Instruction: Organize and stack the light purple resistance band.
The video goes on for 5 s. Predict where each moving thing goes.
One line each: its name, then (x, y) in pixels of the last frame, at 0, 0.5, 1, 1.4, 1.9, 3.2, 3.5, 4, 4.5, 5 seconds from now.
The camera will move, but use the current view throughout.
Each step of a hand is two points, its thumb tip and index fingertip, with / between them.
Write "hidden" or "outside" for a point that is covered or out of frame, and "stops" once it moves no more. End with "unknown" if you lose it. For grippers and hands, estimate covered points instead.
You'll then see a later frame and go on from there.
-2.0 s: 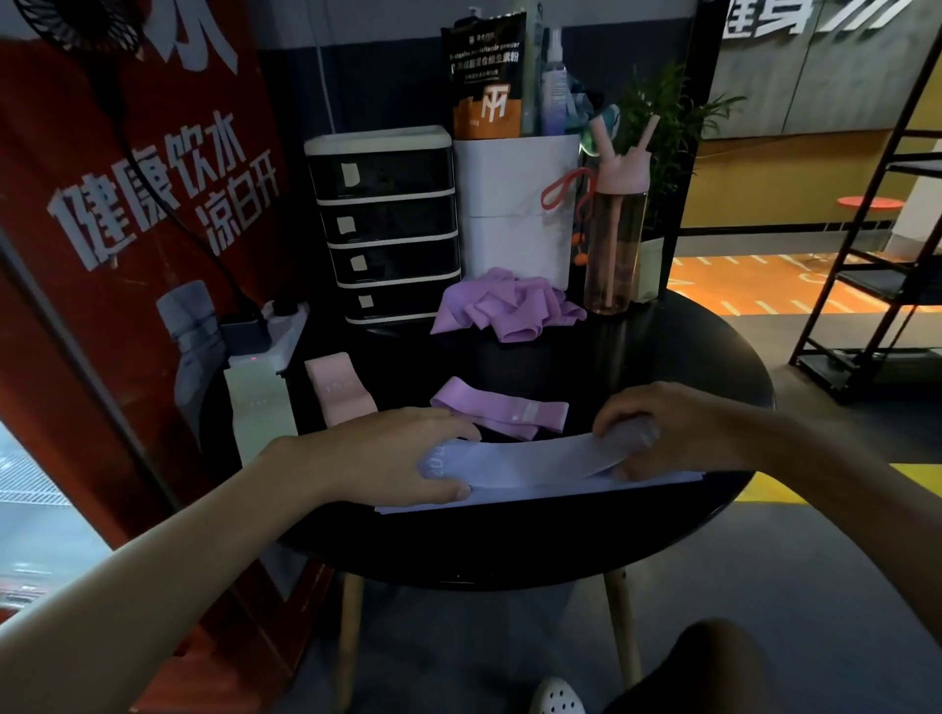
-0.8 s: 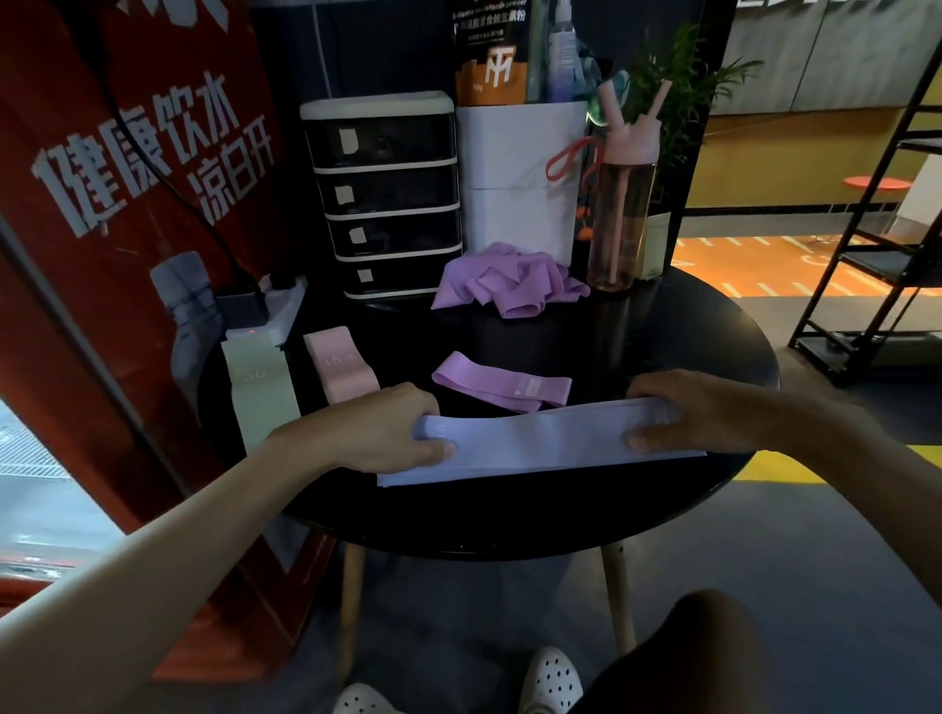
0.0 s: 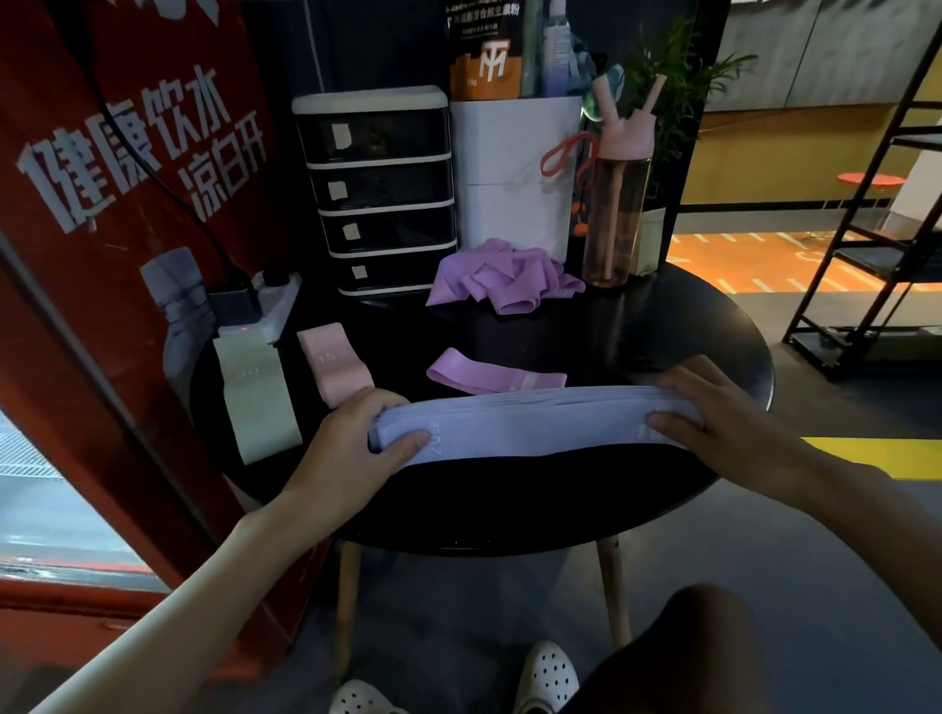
light purple resistance band stack: (536, 421) (538, 423) (544, 417) (539, 408) (532, 437) (454, 216) (496, 378) (481, 406) (472, 418) (468, 423)
left hand: (425, 429)/(413, 412) (418, 436)/(409, 414) (432, 446)/(414, 391) (408, 415)/(390, 375) (413, 402)/(378, 364) (432, 312)/(435, 296) (464, 461)/(465, 453) (447, 422)/(432, 382) (455, 406)/(435, 380) (455, 410)/(431, 376)
right hand: (647, 418)/(647, 394) (654, 412)/(657, 387) (655, 411)/(667, 384) (667, 385)/(678, 350) (647, 418)/(669, 390) (484, 103)/(466, 99) (512, 306)/(502, 312) (477, 333)/(470, 348) (454, 365)/(464, 387) (457, 364)/(470, 379)

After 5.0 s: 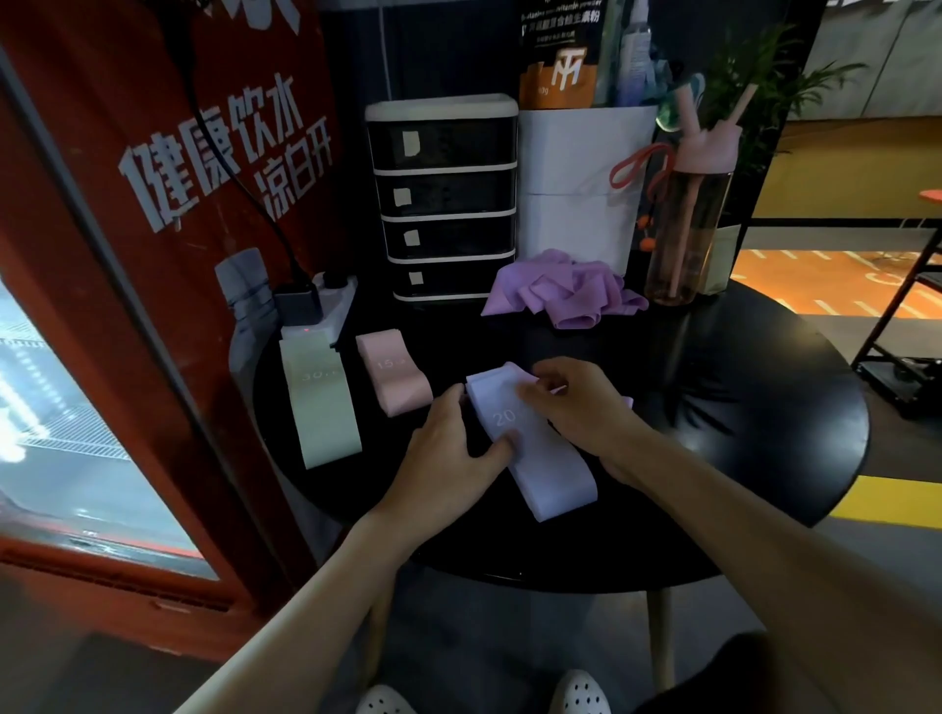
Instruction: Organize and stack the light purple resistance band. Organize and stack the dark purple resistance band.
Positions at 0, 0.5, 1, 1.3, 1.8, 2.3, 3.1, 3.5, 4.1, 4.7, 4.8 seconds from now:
light purple resistance band stack: (534, 446) (531, 445) (536, 443) (538, 442) (510, 333) (439, 312) (447, 353) (437, 334) stops
dark purple resistance band: (577, 403) (577, 403) (577, 403) (577, 403) (577, 403) (577, 403) (577, 403) (585, 387) (594, 401) (635, 397) (639, 394)
left hand: (521, 431)/(493, 392) (525, 418)/(493, 404) (531, 425)/(523, 394) (535, 428)/(530, 383) (505, 302)/(493, 263) (439, 290)/(438, 268) (451, 332)/(451, 332) (534, 377)/(546, 369) (550, 386)/(559, 366) (612, 390)/(627, 365) (625, 388)/(633, 394)
right hand: (521, 382)/(533, 398) (542, 457)/(559, 466) (544, 461)/(554, 457) (547, 463)/(556, 455) (526, 359)/(555, 341) (443, 324)/(461, 314) (481, 354)/(481, 337) (613, 401)/(616, 381) (653, 386)/(651, 356) (690, 316)/(681, 319) (696, 312)/(687, 316)

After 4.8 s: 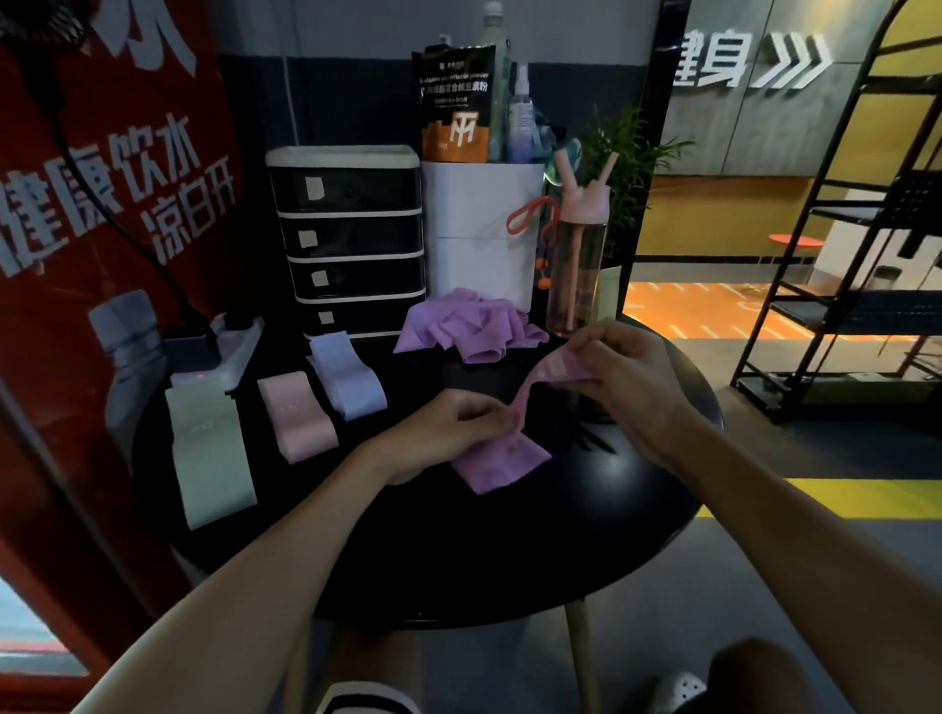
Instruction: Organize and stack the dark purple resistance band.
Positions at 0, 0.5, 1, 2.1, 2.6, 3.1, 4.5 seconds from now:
dark purple resistance band: (515, 427) (535, 410) (521, 435) (535, 425) (517, 434) stops
dark purple resistance band: hidden hidden hidden hidden (499, 330) (500, 327) (495, 369)
left hand: (517, 419)/(526, 424) (490, 434)/(496, 431) (505, 460)/(471, 451) (477, 436)/(483, 432) (497, 356)/(487, 359) (498, 343)/(501, 340) (466, 354)/(485, 332)
right hand: (572, 348)/(563, 352) (590, 336)/(579, 334) (597, 365)/(589, 351) (602, 408)/(599, 408) (535, 403)/(540, 396) (534, 401)/(539, 392) (515, 347)/(516, 343)

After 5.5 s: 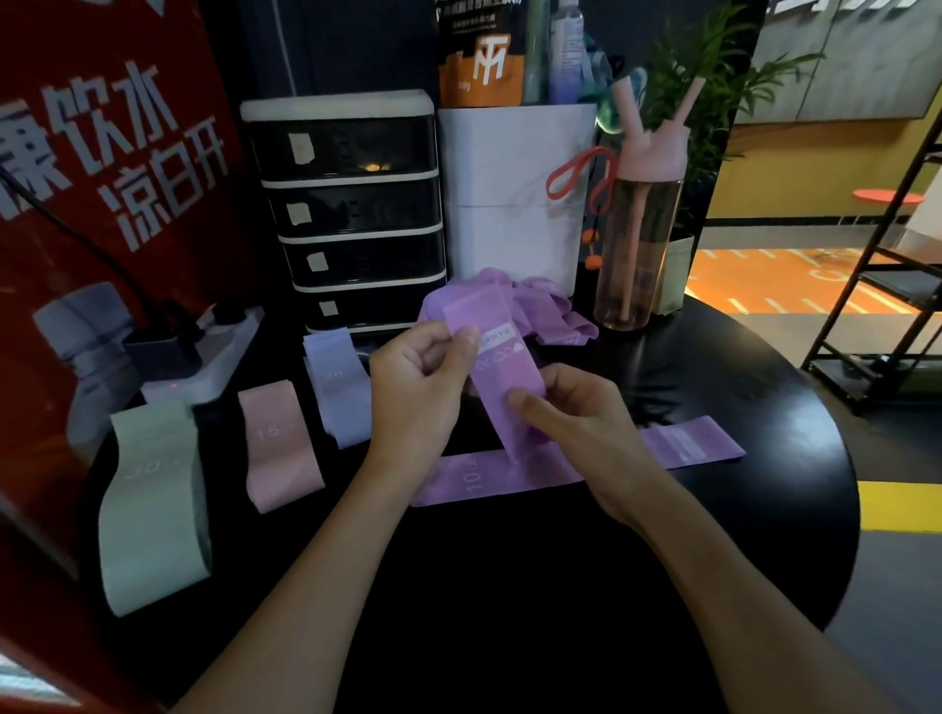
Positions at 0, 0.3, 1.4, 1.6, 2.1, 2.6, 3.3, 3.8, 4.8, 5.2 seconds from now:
dark purple resistance band: (502, 368) (521, 369) (577, 435) (570, 448) (581, 458) (579, 459) (547, 465) stops
dark purple resistance band: hidden hidden hidden hidden hidden hidden (558, 315) (541, 309) (514, 288) (520, 296)
left hand: (468, 330)/(482, 345) (496, 345)/(497, 329) (491, 429)/(490, 412) (478, 448)/(480, 441) (498, 478)/(500, 456) (521, 489)/(530, 462) (583, 334)/(564, 342) (542, 301)/(542, 310) (471, 148)/(482, 161) (401, 130)/(415, 137)
right hand: (509, 393)/(517, 404) (529, 327)/(519, 334) (712, 382)/(712, 381) (714, 394)/(709, 405) (701, 420)/(711, 401) (641, 403)/(639, 392) (586, 411)/(593, 397) (586, 412)/(592, 401) (523, 307)/(519, 322) (574, 366)/(566, 347)

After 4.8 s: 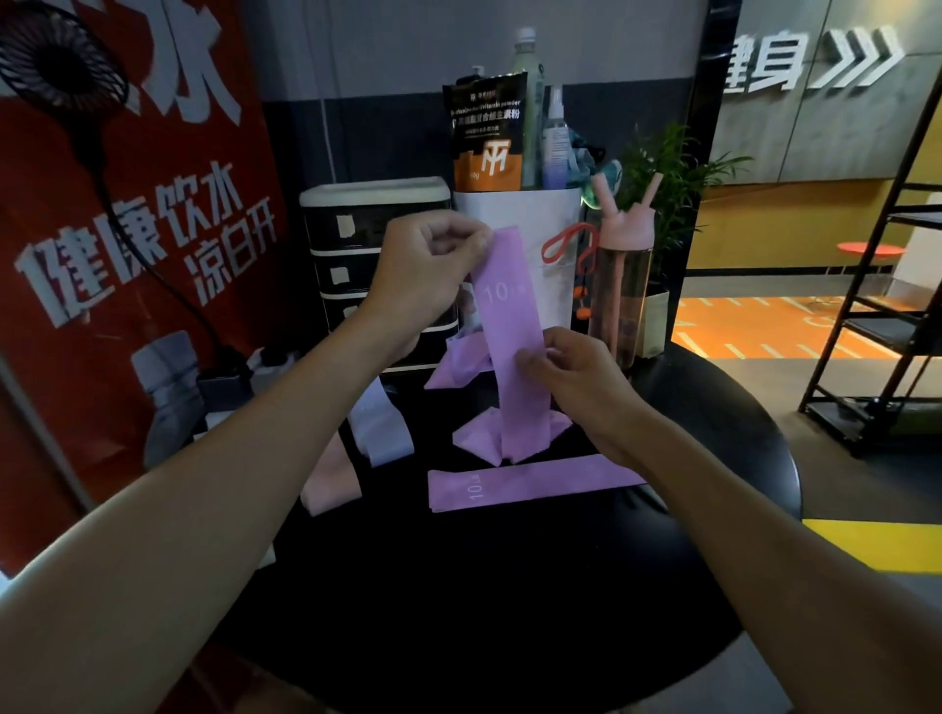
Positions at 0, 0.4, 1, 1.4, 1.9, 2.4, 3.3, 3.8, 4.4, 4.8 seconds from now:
dark purple resistance band: (514, 336) (519, 342) (547, 409) (569, 464) (564, 474) (556, 477) (545, 475) stops
dark purple resistance band: (489, 434) (489, 434) (489, 434) (489, 434) (489, 434) (489, 434) (524, 423) (500, 398) (486, 404) (481, 408)
left hand: (482, 240)/(490, 247) (433, 226)/(442, 232) (397, 342)/(398, 334) (428, 444)/(456, 443) (437, 476)/(449, 485) (469, 490)/(456, 485) (516, 407)/(527, 408) (472, 372)/(484, 360) (459, 373)/(463, 360) (452, 373)/(453, 359)
right hand: (521, 350)/(518, 361) (560, 394)/(555, 381) (672, 431)/(671, 405) (687, 427)/(697, 425) (674, 436)/(674, 433) (633, 449)/(637, 437) (554, 439)/(565, 416) (521, 385)/(520, 369) (526, 391)/(529, 372) (508, 416)/(518, 385)

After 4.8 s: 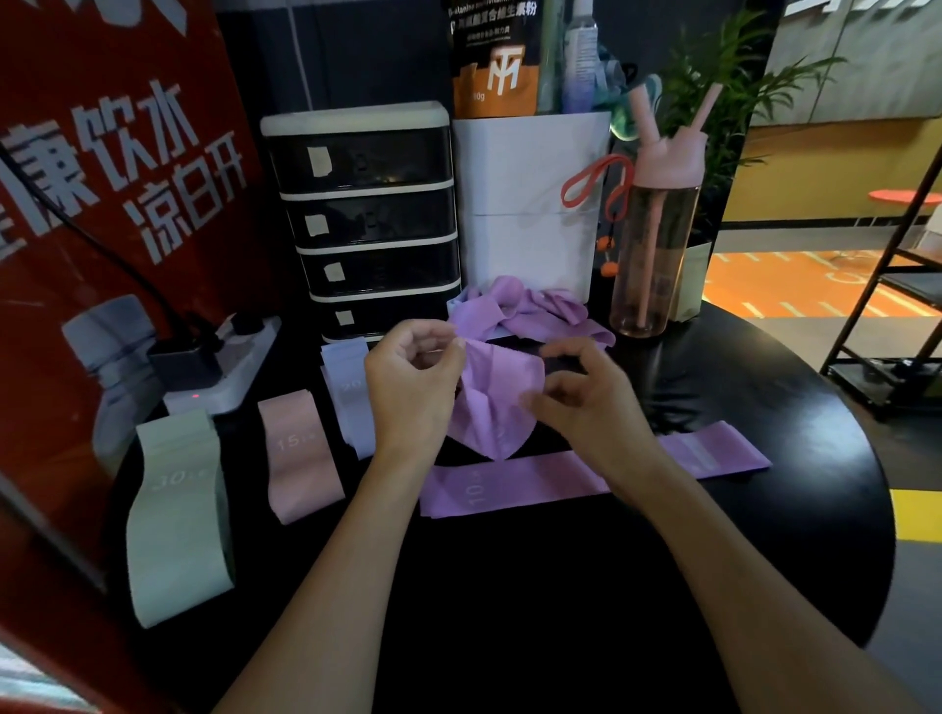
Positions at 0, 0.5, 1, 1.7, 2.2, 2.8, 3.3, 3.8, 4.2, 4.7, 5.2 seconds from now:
dark purple resistance band: (493, 397) (520, 375) (552, 338) (542, 323) (550, 371) (589, 446) (585, 472) stops
left hand: (453, 346)/(455, 328) (526, 336)/(534, 307) (515, 212)/(520, 216) (448, 128)/(467, 139) (355, 254)/(390, 232) (429, 446)/(437, 425) (439, 476)/(446, 493) (474, 510)/(473, 480) (554, 399)/(548, 394) (563, 352)/(553, 355) (556, 331)/(559, 336)
right hand: (524, 399)/(537, 360) (545, 342)/(539, 303) (562, 206)/(557, 245) (546, 353)/(520, 352) (662, 424)/(659, 432) (743, 416)/(742, 396) (730, 427)/(719, 417) (703, 440)/(696, 438) (612, 420)/(617, 411) (606, 425)/(611, 416) (608, 424)/(610, 417)

